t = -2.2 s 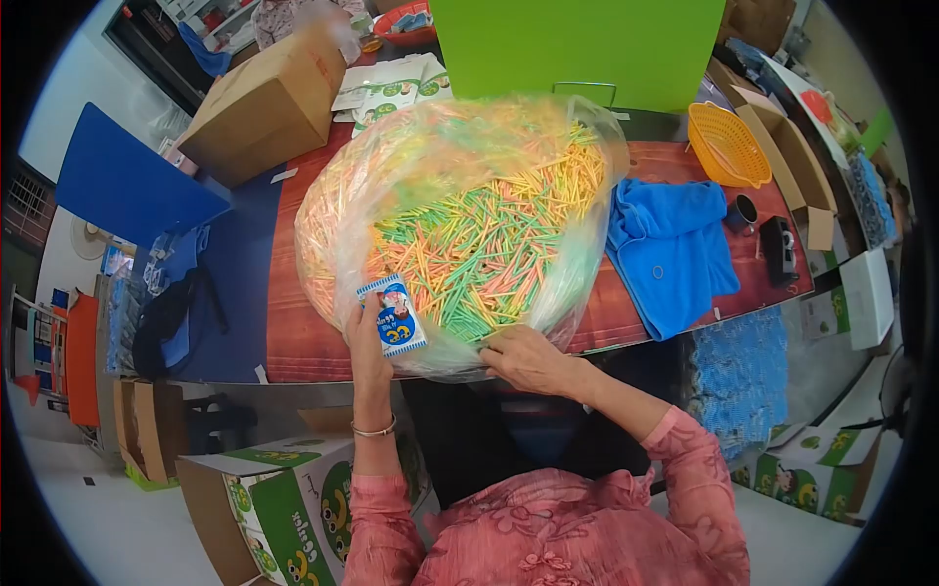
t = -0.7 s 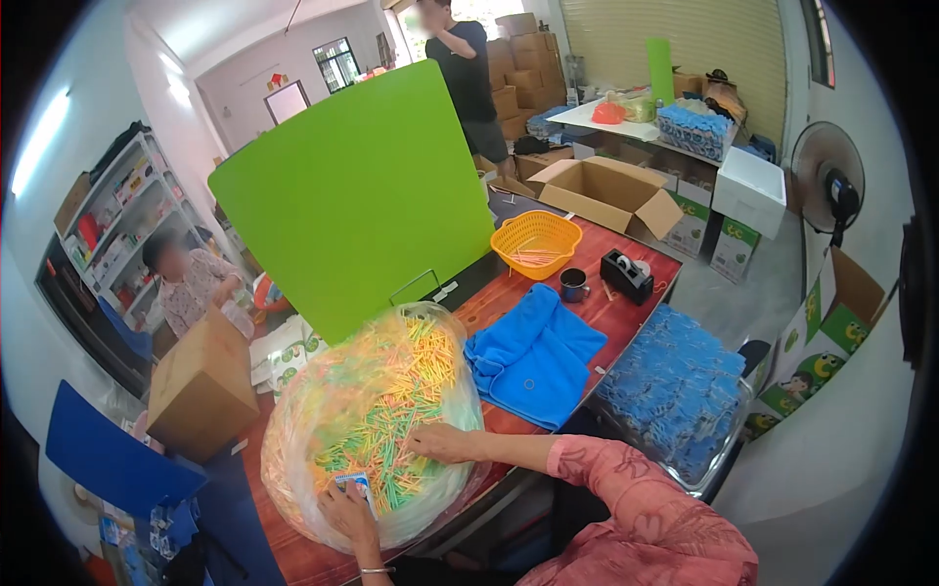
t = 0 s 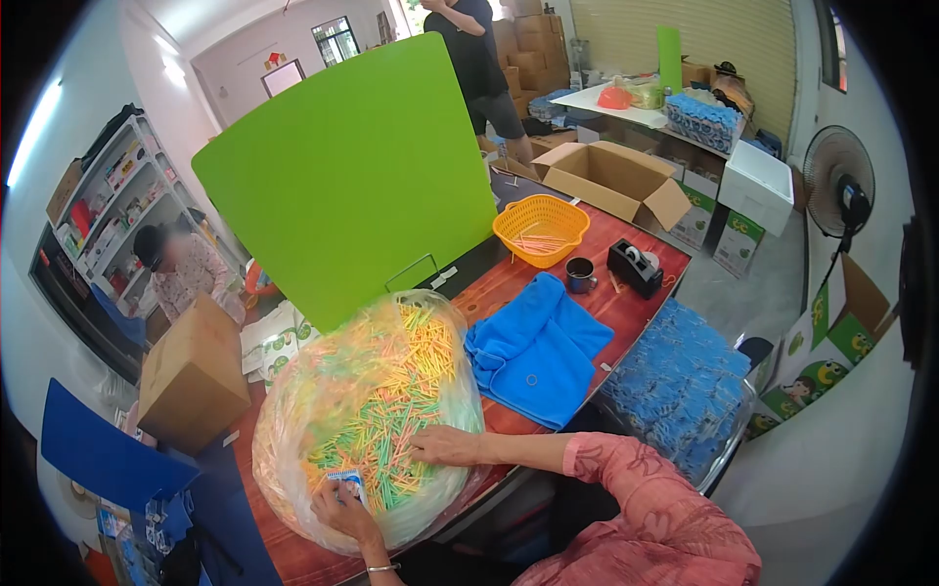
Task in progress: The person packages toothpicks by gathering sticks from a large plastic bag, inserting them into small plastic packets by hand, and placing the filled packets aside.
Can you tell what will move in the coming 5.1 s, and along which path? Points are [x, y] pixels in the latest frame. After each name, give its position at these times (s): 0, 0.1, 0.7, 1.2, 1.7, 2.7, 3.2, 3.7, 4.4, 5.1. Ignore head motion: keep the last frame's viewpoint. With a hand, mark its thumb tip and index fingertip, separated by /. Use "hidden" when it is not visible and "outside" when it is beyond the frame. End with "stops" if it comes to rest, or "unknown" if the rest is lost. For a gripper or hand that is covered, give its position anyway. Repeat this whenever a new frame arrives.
stack of blue and white packets: [348, 488] [348, 489] [347, 493] [345, 495] [343, 494] [342, 510] [387, 504] [352, 490] [338, 483] [338, 489]
left hand: [342, 486]/[333, 485] [336, 486]/[332, 489] [331, 485]/[327, 481] [340, 487]/[328, 482] [339, 488]/[321, 482] [339, 497]/[339, 488] [389, 489]/[397, 468] [354, 498]/[343, 480] [343, 484]/[330, 473] [396, 434]/[411, 426]
right hand: [425, 459]/[424, 453] [423, 459]/[421, 453] [424, 455]/[426, 449] [433, 451]/[422, 446] [425, 463]/[403, 451] [369, 507]/[340, 476] [398, 502]/[386, 487] [349, 483]/[342, 462] [431, 449]/[427, 446] [408, 442]/[417, 436]

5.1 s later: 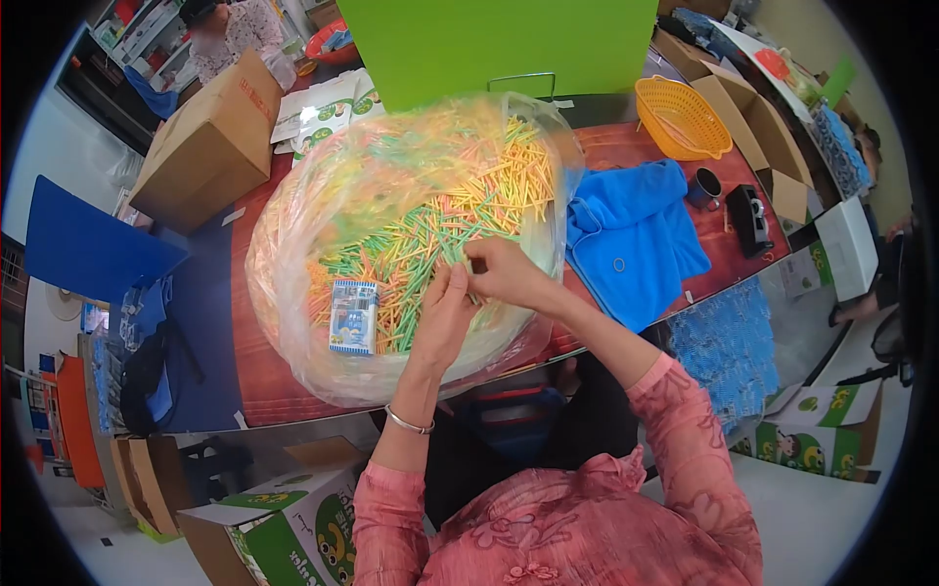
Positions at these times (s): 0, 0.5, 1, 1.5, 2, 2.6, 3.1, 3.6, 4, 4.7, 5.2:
small blue and clear packet: hidden hidden hidden hidden hidden [344, 290] [430, 309] [461, 326] [468, 332] [457, 306] [487, 305]
small bunch of colored sticks: [467, 270] [463, 298] [457, 295] [459, 302] [463, 290] [465, 292] [476, 287] [476, 281] [467, 306] hidden hidden
left hand: [457, 265]/[479, 260] [464, 282]/[471, 273] [465, 295]/[475, 294] [472, 314]/[462, 292] [349, 317]/[329, 312] [336, 304]/[336, 286] [416, 297]/[426, 301] [448, 311]/[456, 318] [453, 315]/[461, 314] [426, 296]/[448, 292] [490, 316]/[490, 301]
right hand: [464, 278]/[477, 274] [478, 319]/[440, 259] [460, 303]/[447, 256] [460, 292]/[461, 287] [474, 299]/[473, 292] [481, 298]/[477, 291] [490, 289]/[489, 280] [490, 272]/[488, 262] [485, 303]/[483, 294] [466, 304]/[459, 282] [500, 298]/[496, 285]

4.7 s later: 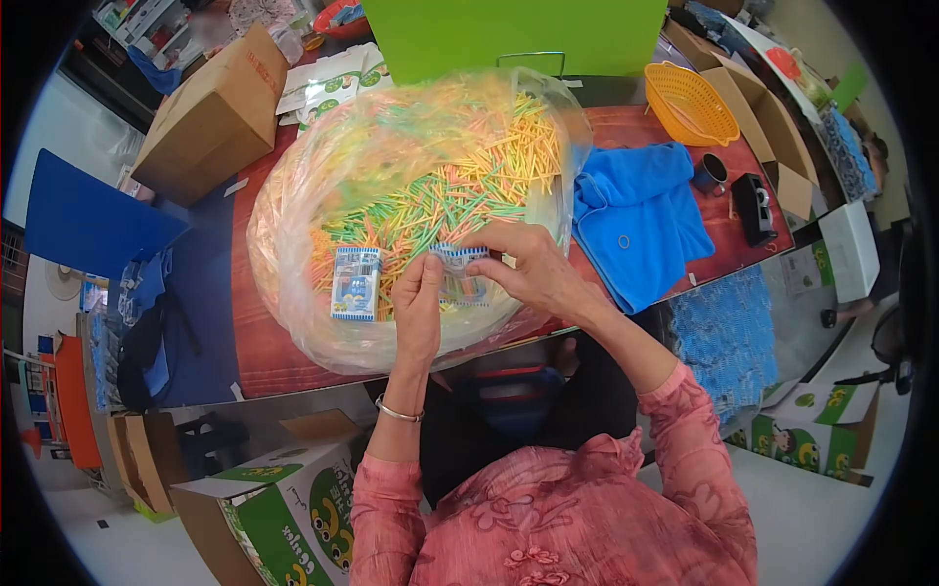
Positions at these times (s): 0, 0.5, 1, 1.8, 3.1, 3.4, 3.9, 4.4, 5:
small blue and clear packet: [461, 274] [491, 275] [636, 189] stops
small blue and clear packet: hidden hidden hidden hidden [452, 311] [444, 288] [432, 281] [425, 276] [418, 279]
left hand: [431, 260]/[453, 257] [495, 283]/[496, 267] [389, 271]/[383, 264] [335, 282]/[327, 283] [447, 287]/[448, 274] [433, 285]/[436, 302] [424, 275]/[415, 276] [420, 272]/[405, 255] [477, 228]/[496, 225]
right hand: [471, 267]/[465, 245] [506, 262]/[503, 250] [644, 172]/[650, 158] [455, 309]/[455, 306] [435, 274]/[439, 271] [485, 255]/[483, 253] [507, 245]/[508, 225] [507, 230]/[508, 226] [478, 250]/[481, 239]

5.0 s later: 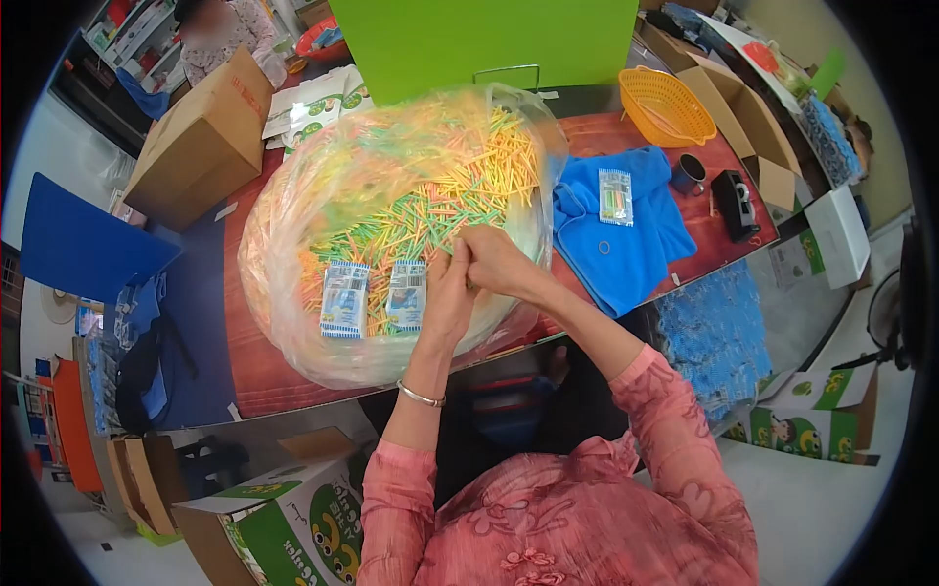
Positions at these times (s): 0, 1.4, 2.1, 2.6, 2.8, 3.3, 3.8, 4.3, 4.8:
small blue and clear packet: [406, 294] [406, 294] [406, 294] [406, 294] [406, 294] [406, 294] [405, 279] [412, 287] [428, 295]
small bunch of colored sticks: [456, 246] [433, 284] [450, 280] [443, 287] [446, 271] [456, 269] [462, 251] [464, 258] [431, 262]
left hand: [457, 243]/[475, 239] [433, 268]/[440, 269] [458, 270]/[465, 263] [457, 276]/[454, 258] [462, 286]/[435, 251] [463, 286]/[458, 260] [412, 288]/[385, 259] [401, 276]/[400, 276] [418, 282]/[417, 269]
right hand: [459, 264]/[462, 253] [480, 241]/[485, 238] [471, 304]/[438, 245] [456, 323]/[421, 272] [457, 282]/[447, 249] [453, 269]/[451, 265] [467, 254]/[467, 249] [476, 258]/[474, 250] [442, 263]/[439, 249]

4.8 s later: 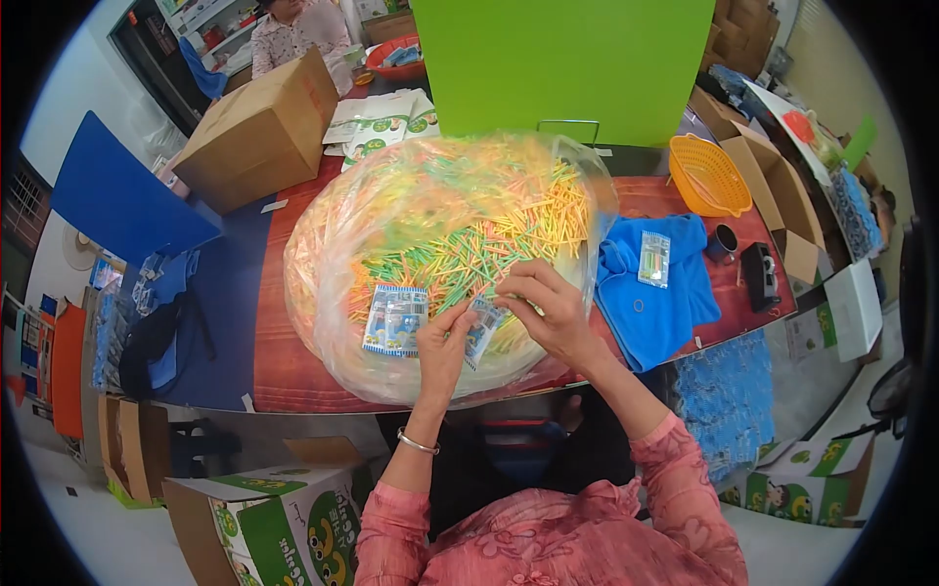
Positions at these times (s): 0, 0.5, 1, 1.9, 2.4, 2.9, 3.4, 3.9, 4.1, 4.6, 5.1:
right hand: [505, 299]/[506, 286] [519, 299]/[517, 289] [508, 295]/[505, 291] [494, 297]/[493, 292] [497, 291]/[486, 281] [508, 265]/[502, 252] [507, 272]/[501, 260] stops

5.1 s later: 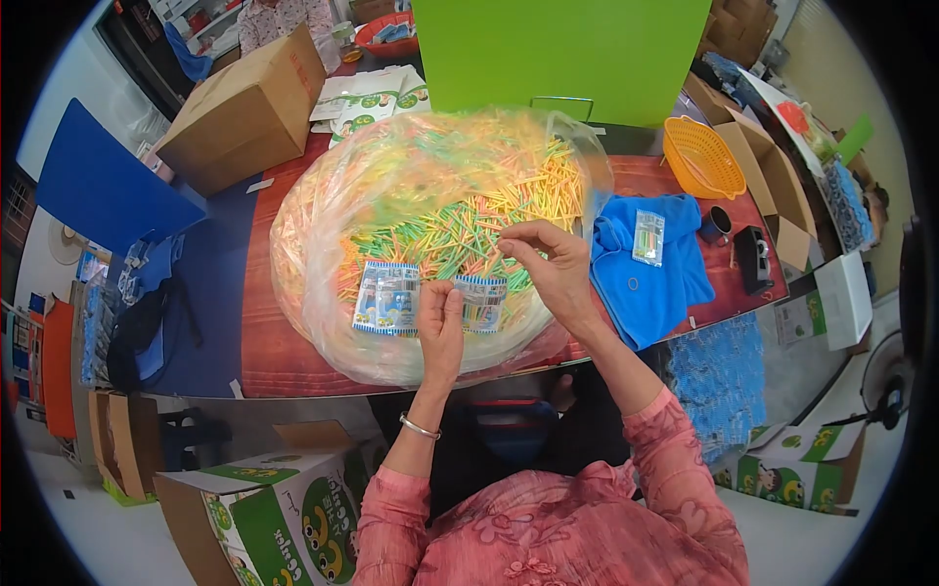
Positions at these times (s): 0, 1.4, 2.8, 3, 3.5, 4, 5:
small bunch of colored sticks: hidden hidden hidden hidden [501, 249] [491, 279] [476, 286]
left hand: [456, 290]/[456, 293] [458, 290]/[451, 281] [469, 305]/[451, 282] [468, 305]/[448, 278] [500, 268]/[509, 262] [495, 279]/[505, 273] [454, 276]/[467, 278]
right hand: [508, 244]/[504, 235] [513, 266]/[503, 256] [503, 261]/[520, 261] [502, 259]/[515, 257] [495, 258]/[499, 261] [497, 294]/[487, 257] [504, 303]/[500, 287]

